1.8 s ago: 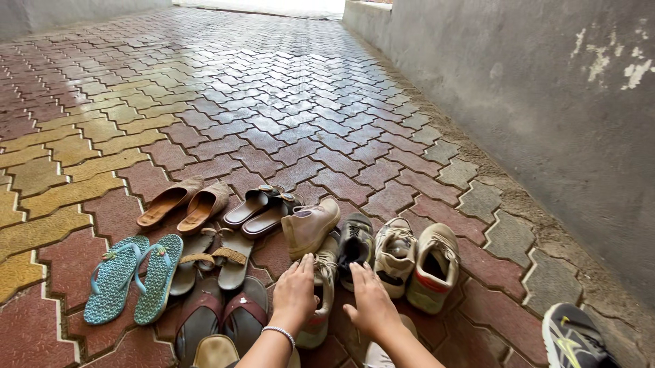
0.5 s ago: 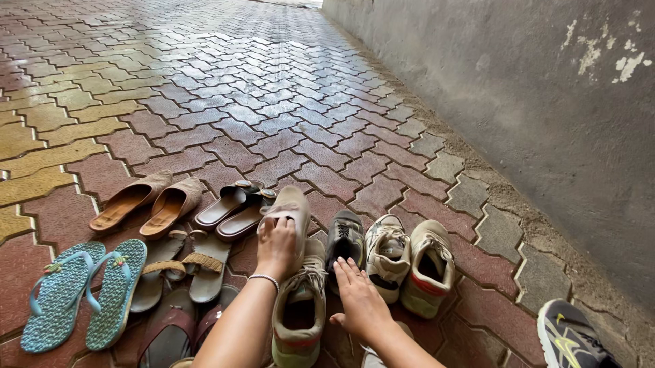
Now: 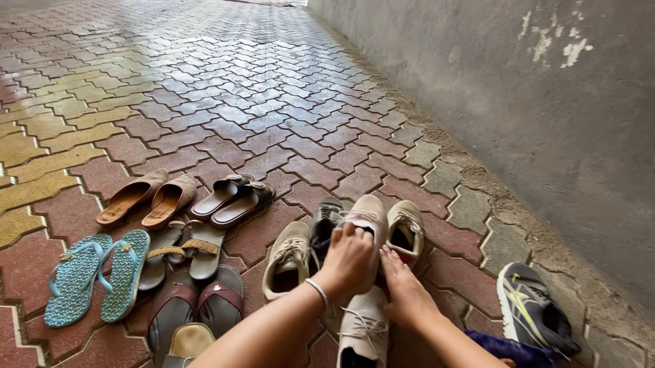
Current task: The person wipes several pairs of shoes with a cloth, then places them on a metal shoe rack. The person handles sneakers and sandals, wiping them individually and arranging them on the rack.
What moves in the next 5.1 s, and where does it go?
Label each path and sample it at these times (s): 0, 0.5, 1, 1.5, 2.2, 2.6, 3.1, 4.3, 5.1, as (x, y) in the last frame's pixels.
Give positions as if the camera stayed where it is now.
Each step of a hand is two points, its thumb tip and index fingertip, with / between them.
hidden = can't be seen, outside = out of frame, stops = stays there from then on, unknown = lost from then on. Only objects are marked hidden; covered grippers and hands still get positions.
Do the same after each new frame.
pale pink lace-up sneaker: (364, 233) (418, 288) (429, 350) (411, 352) (419, 366) outside outside outside outside
pale pink lace-up sneaker: (363, 331) (363, 331) (363, 331) (363, 331) (360, 348) (386, 353) outside outside outside
purple and brown cloth: (509, 352) (509, 352) (509, 352) (509, 352) (497, 349) (518, 367) outside outside outside
left hand: (366, 262)/(362, 249) (432, 342)/(430, 314) outside outside outside outside outside outside outside
right hand: (381, 306)/(381, 246) outside/(446, 300) outside/(449, 333) outside/(482, 340) (489, 349)/(492, 313) (512, 362)/(502, 328) outside/(470, 367) outside outside

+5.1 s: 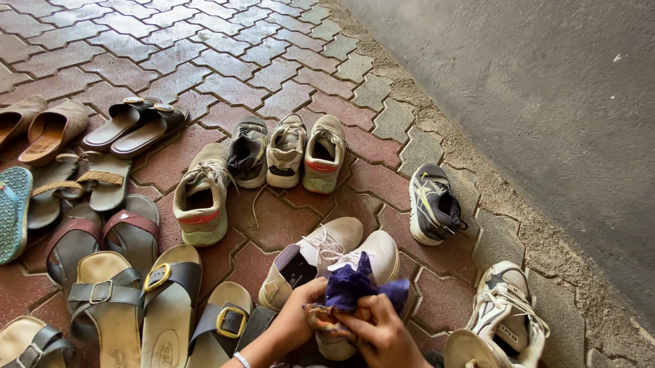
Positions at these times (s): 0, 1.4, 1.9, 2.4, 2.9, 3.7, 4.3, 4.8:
pale pink lace-up sneaker: (362, 281) (361, 280) (359, 297) (371, 290) (379, 299) (365, 308) (354, 289) (344, 294)
purple and brown cloth: (356, 292) (358, 307) (395, 268) (425, 278) (340, 269) (349, 270) (376, 255) (365, 245)
left hand: (337, 322)/(340, 302) (335, 307)/(327, 300) (345, 323)/(349, 321) (363, 346)/(319, 277) (347, 319)/(350, 301) (343, 330)/(340, 321) (322, 325)/(319, 300) (291, 321)/(284, 278)
right hand: (356, 335)/(341, 315) (377, 334)/(367, 335) (399, 271)/(386, 246) (427, 275)/(421, 246) (361, 289)/(337, 271) (360, 283)/(343, 280) (402, 282)/(374, 268) (374, 280)/(347, 262)

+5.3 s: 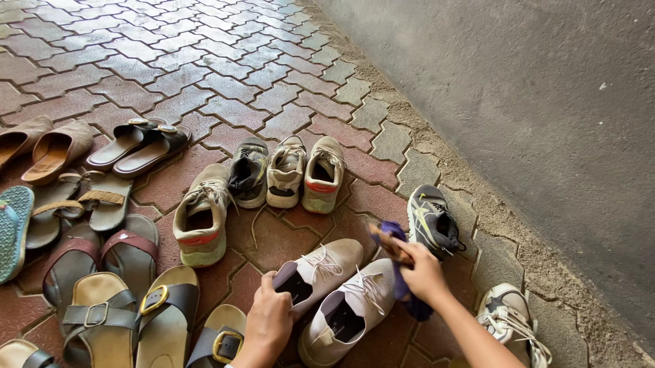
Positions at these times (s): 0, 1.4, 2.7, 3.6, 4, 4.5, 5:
pale pink lace-up sneaker: (314, 275) (298, 280) (298, 273) (308, 267) (312, 266) (303, 266) (303, 270)
purple and brown cloth: (399, 262) (299, 242) (319, 231) (343, 206) (347, 230) (336, 213) (347, 239)
left hand: (294, 315)/(288, 306) (291, 295)/(282, 284) (284, 297)/(279, 285) (289, 296)/(295, 286) (292, 294)/(292, 294) (278, 282)/(270, 263) (275, 300)/(249, 270)
right hand: (404, 265)/(394, 237) (322, 272)/(296, 250) (331, 243)/(323, 235) (354, 233)/(347, 210) (370, 248)/(350, 236) (355, 240)/(344, 211) (371, 261)/(354, 239)

